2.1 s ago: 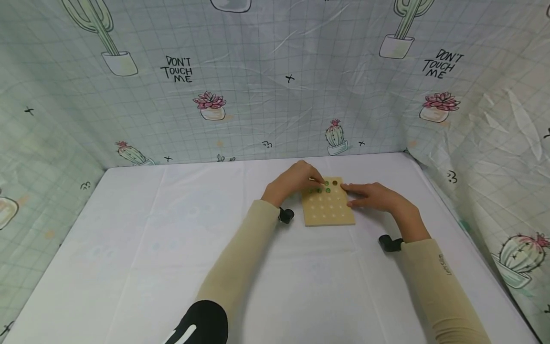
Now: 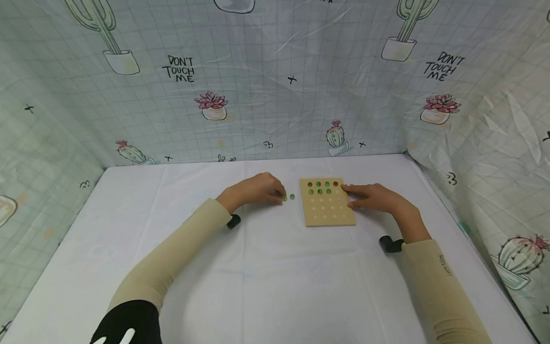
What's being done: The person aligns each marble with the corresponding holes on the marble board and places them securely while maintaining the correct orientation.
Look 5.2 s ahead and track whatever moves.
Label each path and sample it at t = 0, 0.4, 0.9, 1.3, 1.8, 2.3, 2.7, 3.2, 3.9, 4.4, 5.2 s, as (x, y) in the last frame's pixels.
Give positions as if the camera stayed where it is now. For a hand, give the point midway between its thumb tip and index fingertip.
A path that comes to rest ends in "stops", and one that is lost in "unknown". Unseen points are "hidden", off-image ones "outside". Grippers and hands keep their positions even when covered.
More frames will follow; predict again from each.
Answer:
light green glass marble: (284, 199) (284, 200) (282, 200) (282, 201) (288, 200) (296, 198) (305, 194) (319, 188) (339, 186) stops
left hand: (282, 202) (282, 203) (279, 204) (280, 204) (286, 202) (294, 200) (302, 196) (316, 190) (337, 187) (336, 190) (338, 193)

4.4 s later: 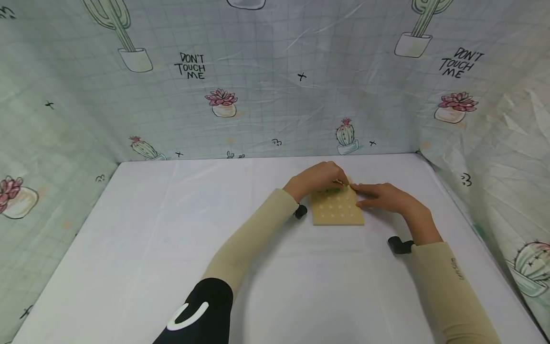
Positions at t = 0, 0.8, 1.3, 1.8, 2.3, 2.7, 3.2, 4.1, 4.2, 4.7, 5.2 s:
left hand: (345, 189) (347, 192) (347, 192) (337, 186) (309, 181) (292, 183) (286, 188) (290, 190) stops

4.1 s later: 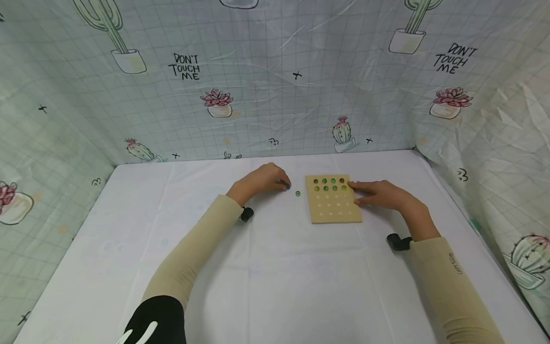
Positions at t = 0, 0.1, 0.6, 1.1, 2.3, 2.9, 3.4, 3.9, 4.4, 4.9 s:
blue glass marble: (287, 186) (287, 187) (288, 186) (289, 186) (304, 188) (313, 192) (317, 194) stops
left hand: (287, 189) (287, 189) (287, 189) (288, 189) (302, 191) (311, 195) (315, 196) stops

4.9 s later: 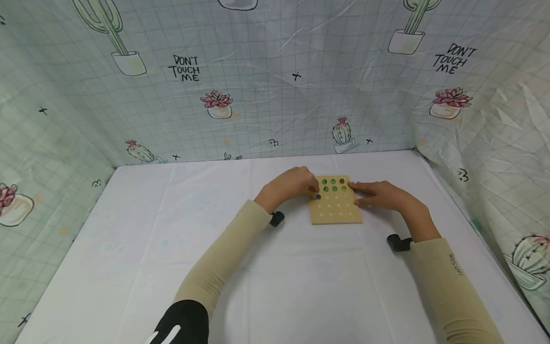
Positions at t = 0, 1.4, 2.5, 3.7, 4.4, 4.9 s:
green glass marble: (298, 194) (298, 194) (297, 194) (297, 191) (287, 181) (285, 181)
left hand: (316, 197) (296, 194) (296, 195) (296, 192) (285, 183) (283, 182)

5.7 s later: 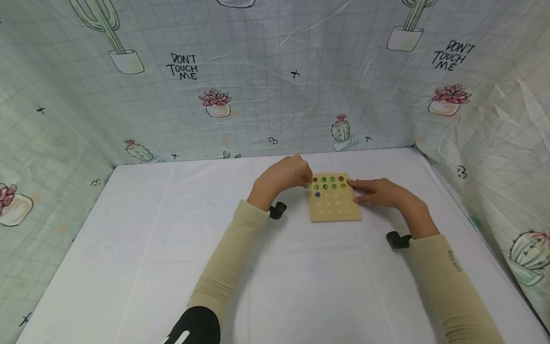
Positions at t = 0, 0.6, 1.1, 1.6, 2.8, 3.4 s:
green glass marble: (310, 184) (328, 188) (327, 189) (327, 192) stops
left hand: (308, 187) (328, 189) (326, 190) (326, 193) (307, 183) (265, 184)

